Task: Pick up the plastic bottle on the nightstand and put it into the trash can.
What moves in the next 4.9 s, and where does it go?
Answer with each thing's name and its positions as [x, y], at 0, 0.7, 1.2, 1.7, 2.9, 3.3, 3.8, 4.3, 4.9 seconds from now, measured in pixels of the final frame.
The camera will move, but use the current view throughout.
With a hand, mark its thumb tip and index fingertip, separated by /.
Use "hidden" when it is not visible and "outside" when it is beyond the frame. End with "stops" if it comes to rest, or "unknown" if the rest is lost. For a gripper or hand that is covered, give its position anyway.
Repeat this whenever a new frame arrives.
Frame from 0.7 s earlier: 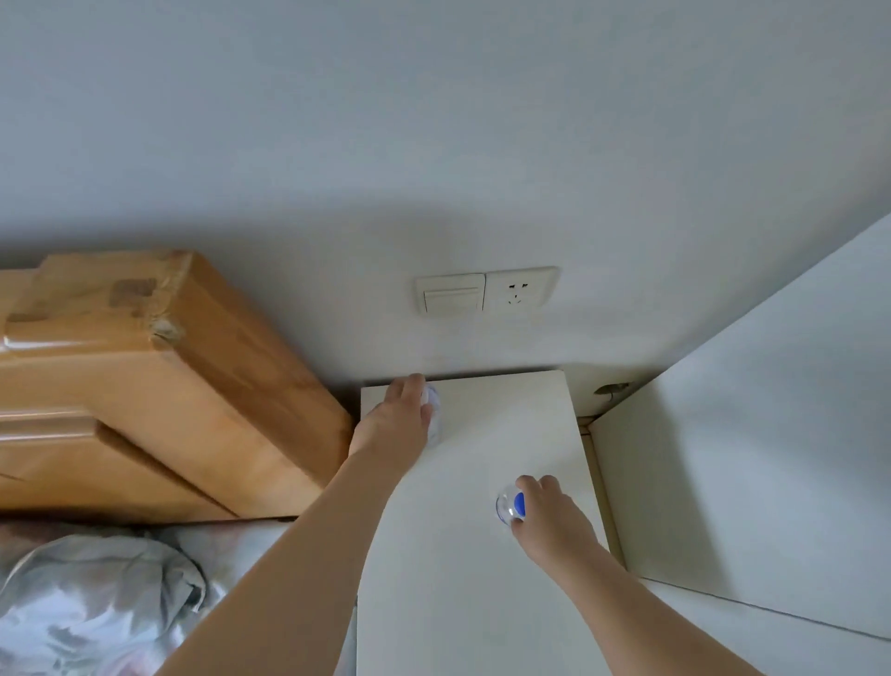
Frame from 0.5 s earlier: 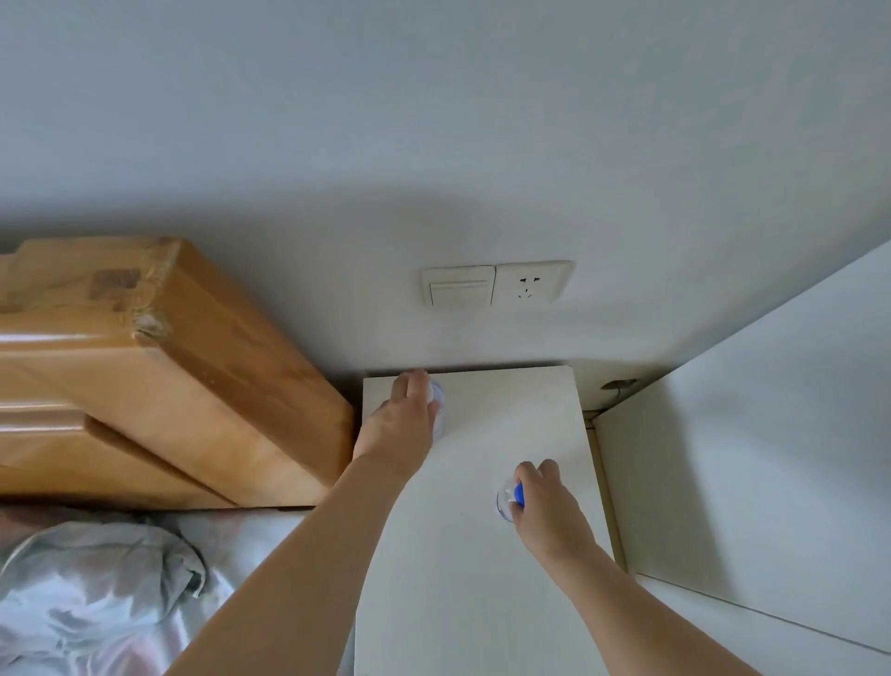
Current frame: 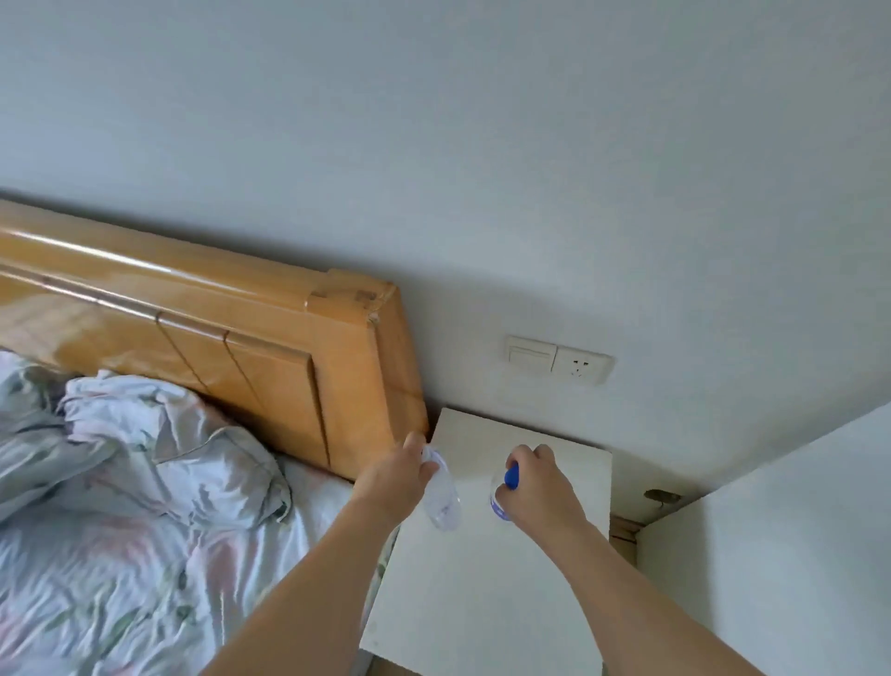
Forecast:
clear plastic bottle with white cap: [440, 492] outside hidden hidden hidden hidden hidden hidden hidden
small plastic bottle with blue cap: [504, 495] outside hidden hidden hidden hidden hidden hidden hidden
left hand: [433, 455]/[418, 451] outside unknown
right hand: [510, 483]/[513, 471] outside unknown

